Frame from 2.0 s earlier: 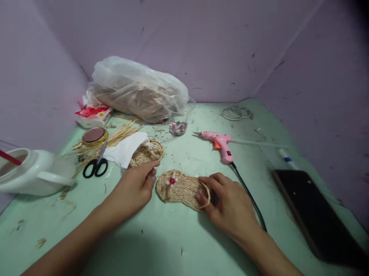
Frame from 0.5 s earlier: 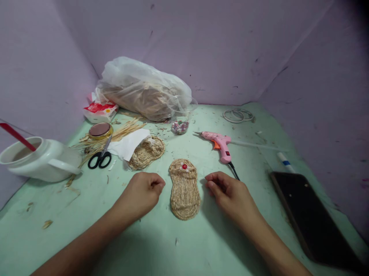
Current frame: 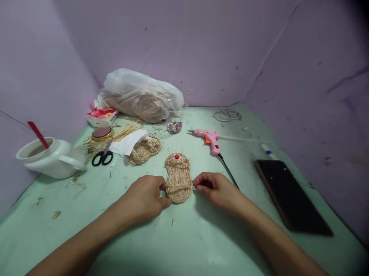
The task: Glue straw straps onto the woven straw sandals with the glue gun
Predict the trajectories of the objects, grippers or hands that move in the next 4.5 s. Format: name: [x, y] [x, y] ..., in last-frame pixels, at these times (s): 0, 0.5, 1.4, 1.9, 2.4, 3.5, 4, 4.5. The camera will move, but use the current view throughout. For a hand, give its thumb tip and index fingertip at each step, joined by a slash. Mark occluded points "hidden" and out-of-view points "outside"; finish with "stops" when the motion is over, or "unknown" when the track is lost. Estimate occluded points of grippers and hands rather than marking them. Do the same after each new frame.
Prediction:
woven straw sandal with red bead: [178, 179] [171, 178] [202, 178] [213, 163] [211, 165] [210, 175] [208, 177] [207, 173]
black-handled scissors: [105, 154] [105, 154] [105, 154] [101, 144] [97, 132] [178, 185] [178, 186] [166, 172]
left hand: [167, 199]/[164, 196] [176, 192]/[173, 191] [164, 170]/[170, 171] unknown
right hand: [199, 188]/[193, 188] [187, 190]/[180, 176] [201, 171]/[193, 167] [209, 163]/[207, 147] [210, 165]/[207, 149] [206, 172]/[201, 159] [204, 172]/[201, 159] [208, 168]/[202, 158]

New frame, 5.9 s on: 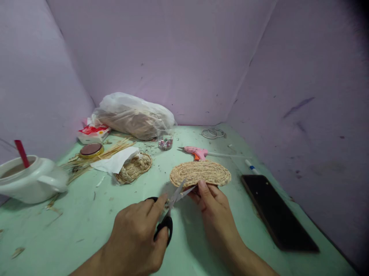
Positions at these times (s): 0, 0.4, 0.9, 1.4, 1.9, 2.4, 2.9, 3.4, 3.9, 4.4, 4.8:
woven straw sandal with red bead: [201, 174] [202, 179] [199, 181] [202, 181] [197, 182] [198, 183] [192, 178] [187, 183] [164, 217] [165, 213] [169, 187]
black-handled scissors: [170, 206] [171, 206] [171, 205] [173, 204] [172, 206] [172, 204] [156, 191] [145, 185] stops
left hand: [160, 224]/[169, 195] [161, 225]/[170, 197] [163, 226]/[171, 200] [162, 222]/[171, 201] [164, 224]/[169, 195] [161, 223]/[169, 196] [147, 202]/[153, 181] [143, 188]/[144, 186] [161, 197]/[167, 188] [166, 202]/[165, 190] [158, 203]/[166, 189]
right hand: [199, 180]/[188, 178] [195, 188]/[182, 182] [189, 192]/[179, 183] [190, 190]/[183, 180] [186, 194]/[179, 183] [186, 194]/[179, 184] [193, 184]/[182, 185] [190, 186]/[179, 188] [175, 221]/[160, 231] [180, 196]/[178, 187] [208, 170]/[195, 170]

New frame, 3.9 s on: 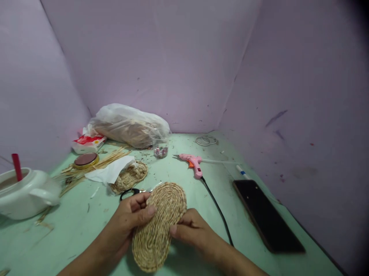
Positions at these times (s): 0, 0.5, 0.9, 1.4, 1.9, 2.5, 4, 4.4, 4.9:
woven straw sandal with red bead: [159, 225] [160, 221] [164, 195] [166, 206] [170, 218] [173, 219] [175, 217] [174, 218] [172, 213]
left hand: [156, 206]/[162, 196] [161, 210]/[160, 198] [153, 211]/[161, 197] [150, 194]/[150, 199] [156, 197]/[159, 197] [162, 199]/[168, 198] [164, 226]/[164, 233] [160, 232]/[167, 225] [161, 235]/[164, 230]
right hand: [169, 228]/[155, 239] [174, 203]/[173, 195] [200, 177]/[189, 178] [193, 194]/[189, 190] [185, 197]/[181, 194] [187, 195]/[181, 192] [188, 230]/[187, 232] [183, 237]/[189, 221] [166, 223]/[165, 226]

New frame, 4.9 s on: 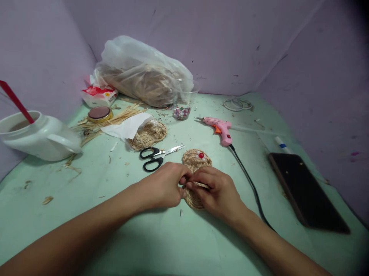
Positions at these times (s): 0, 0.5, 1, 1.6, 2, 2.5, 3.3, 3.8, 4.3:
woven straw sandal with red bead: [196, 175] [197, 175] [199, 179] [201, 177] [199, 172] [199, 172] [203, 167] [200, 170] [202, 172]
left hand: [183, 192]/[187, 189] [184, 193]/[188, 189] [186, 188]/[188, 189] [191, 175]/[183, 165] [190, 166]/[185, 169] [188, 163]/[191, 168] [186, 155]/[183, 160] [191, 167]/[186, 171] [194, 169]/[187, 175]
right hand: [190, 183]/[187, 186] [189, 187]/[186, 183] [212, 194]/[209, 194] [211, 168]/[208, 170] [214, 166]/[204, 164] [213, 167]/[203, 166] [216, 164]/[206, 160] [217, 170]/[208, 162] [216, 169]/[211, 165]

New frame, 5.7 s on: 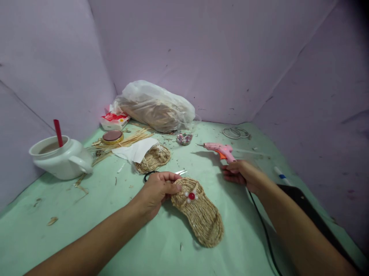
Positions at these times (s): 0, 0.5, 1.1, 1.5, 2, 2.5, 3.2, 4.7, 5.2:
pink hot glue gun: [222, 151] [236, 178] [238, 176] [267, 180] [236, 194] [233, 195] [232, 198] [227, 189] [225, 187]
left hand: [187, 187]/[182, 181] [186, 188]/[182, 181] [186, 187]/[183, 183] [186, 186]/[183, 183] [187, 187]/[183, 183] [187, 187]/[180, 182] [188, 188]/[181, 184] [309, 240]/[325, 245] [280, 228]/[296, 222]
right hand: [223, 166]/[222, 166] [239, 197]/[236, 184] [235, 195]/[233, 184] [255, 196]/[237, 189] [239, 207]/[225, 199] [236, 207]/[221, 196] [235, 211]/[220, 188] [241, 222]/[242, 218] [239, 229]/[239, 224]

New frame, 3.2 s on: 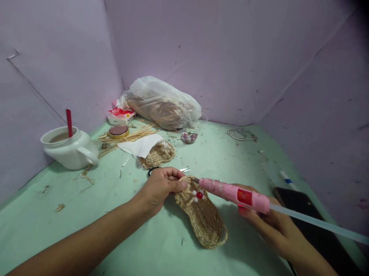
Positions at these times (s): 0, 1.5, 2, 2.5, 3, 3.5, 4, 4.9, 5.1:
woven straw sandal with red bead: [201, 213] [199, 208] [199, 208] [199, 208] [203, 212] [206, 210] [208, 208] stops
pink hot glue gun: [239, 196] [232, 187] [230, 186] [234, 182] [238, 179] [240, 188] [244, 189] [243, 193] [244, 194]
left hand: [192, 184]/[186, 180] [318, 244]/[335, 250] [286, 231]/[303, 226] [232, 168]/[236, 166] [186, 183]/[184, 187] [191, 179]/[192, 180] [192, 179]/[194, 178] stops
right hand: [239, 211]/[225, 187] [246, 222]/[246, 218] [242, 229]/[243, 224] unknown

